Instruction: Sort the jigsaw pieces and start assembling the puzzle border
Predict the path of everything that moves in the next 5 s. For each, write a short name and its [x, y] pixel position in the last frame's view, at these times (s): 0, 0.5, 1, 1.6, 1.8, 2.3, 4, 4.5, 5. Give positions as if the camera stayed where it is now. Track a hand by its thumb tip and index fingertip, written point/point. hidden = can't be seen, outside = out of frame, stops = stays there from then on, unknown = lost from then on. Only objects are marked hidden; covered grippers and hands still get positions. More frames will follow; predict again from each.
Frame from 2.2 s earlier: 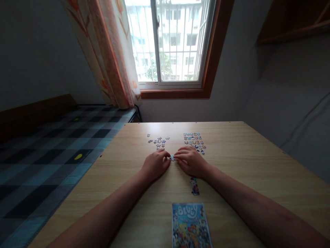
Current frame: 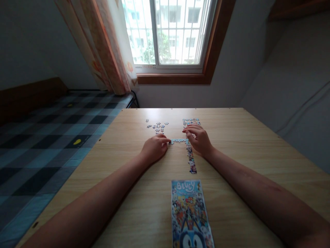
left hand: [166, 144]/[171, 143] [169, 144]/[171, 142] [169, 143]/[170, 143] [163, 137]/[163, 143] [153, 131]/[150, 138] [148, 132]/[142, 137] [141, 126]/[146, 130] [151, 125]/[151, 126] [165, 123]/[165, 122]
right hand: [187, 132]/[182, 134] [181, 139]/[176, 138] [179, 142]/[173, 141] [186, 131]/[181, 132] [189, 129]/[183, 130] [192, 127]/[189, 133] unknown

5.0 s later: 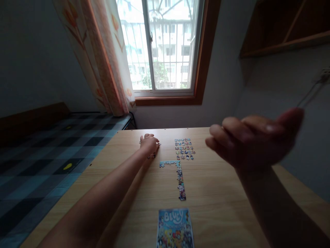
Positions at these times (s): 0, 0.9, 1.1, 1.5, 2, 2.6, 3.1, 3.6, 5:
blue patterned jigsaw piece: [160, 148] [164, 153] [160, 160] [160, 163] [161, 164] [164, 168] [161, 170] stops
left hand: [159, 144]/[159, 143] [165, 154]/[163, 153] [161, 161]/[160, 160] [162, 164]/[161, 162] [162, 167]/[163, 165] [157, 164]/[160, 165] [156, 166]/[162, 164] [156, 167]/[163, 165] [155, 166]/[160, 166]

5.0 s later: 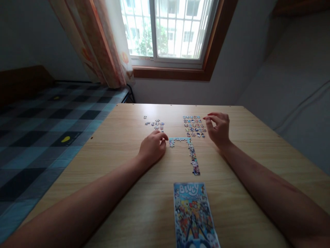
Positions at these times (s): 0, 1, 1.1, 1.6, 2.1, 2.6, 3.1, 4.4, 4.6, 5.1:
left hand: [163, 141]/[167, 141] [160, 144]/[165, 149] [152, 136]/[158, 139] [147, 134]/[149, 126] [146, 134]/[148, 126] [141, 130]/[139, 123] [144, 128]/[140, 123] [131, 128]/[133, 127] [138, 136]/[138, 135] [165, 150]/[159, 151]
right hand: [209, 118]/[205, 119] [215, 122]/[214, 119] [215, 121]/[215, 118] [214, 118]/[217, 115] [215, 117]/[218, 115] [215, 117]/[218, 115] [215, 117]/[218, 116] [219, 126]/[218, 123] [220, 127]/[218, 124] [217, 124]/[212, 123]

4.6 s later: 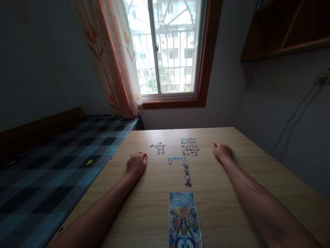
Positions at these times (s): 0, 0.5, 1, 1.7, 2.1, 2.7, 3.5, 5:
small multicolored jigsaw piece: hidden hidden [162, 167] [166, 166] [172, 167] [173, 164] [171, 165] [170, 165]
left hand: [146, 157]/[147, 156] [166, 167]/[162, 169] [159, 168]/[158, 169] [163, 168]/[163, 169] [169, 167]/[170, 168] [169, 165]/[170, 166] [165, 163]/[171, 165] [165, 163]/[171, 164]
right hand: [214, 146]/[214, 144] [208, 144]/[205, 143] [193, 149]/[189, 149] [188, 154]/[184, 155] [183, 159]/[177, 161] [180, 163]/[174, 164] [177, 169]/[174, 171] [176, 171]/[170, 171]

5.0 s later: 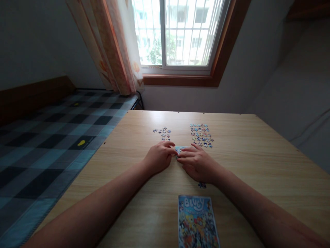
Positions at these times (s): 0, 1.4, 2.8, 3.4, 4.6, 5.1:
left hand: [170, 154]/[178, 156] [171, 152]/[177, 156] [171, 150]/[176, 149] [167, 150]/[173, 152] [152, 144]/[156, 146] [146, 132]/[149, 129]
right hand: [185, 166]/[177, 164] [192, 151]/[186, 149] [196, 144]/[191, 144] [201, 141]/[196, 141] [209, 137]/[203, 139] [210, 136]/[204, 138]

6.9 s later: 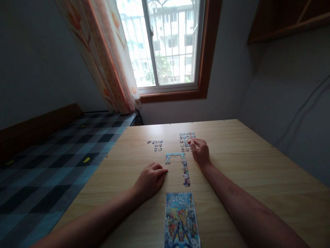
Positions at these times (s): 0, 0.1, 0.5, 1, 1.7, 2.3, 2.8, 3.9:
dark patterned jigsaw piece: [157, 139] [157, 139] [157, 139] [173, 174] [174, 174] [173, 174] [172, 173] [171, 166]
left hand: [164, 173]/[168, 173] [169, 173]/[173, 175] [160, 156]/[163, 157] [160, 155]/[163, 155] [162, 160]/[166, 160] [164, 163]/[168, 162] [163, 162]/[167, 161] [164, 164]/[169, 164]
right hand: [192, 141]/[188, 144] [192, 142]/[188, 145] [189, 143]/[186, 147] [173, 174]/[174, 171] [176, 173]/[173, 174] [173, 175]/[173, 175] [171, 175]/[173, 175] [170, 167]/[171, 166]

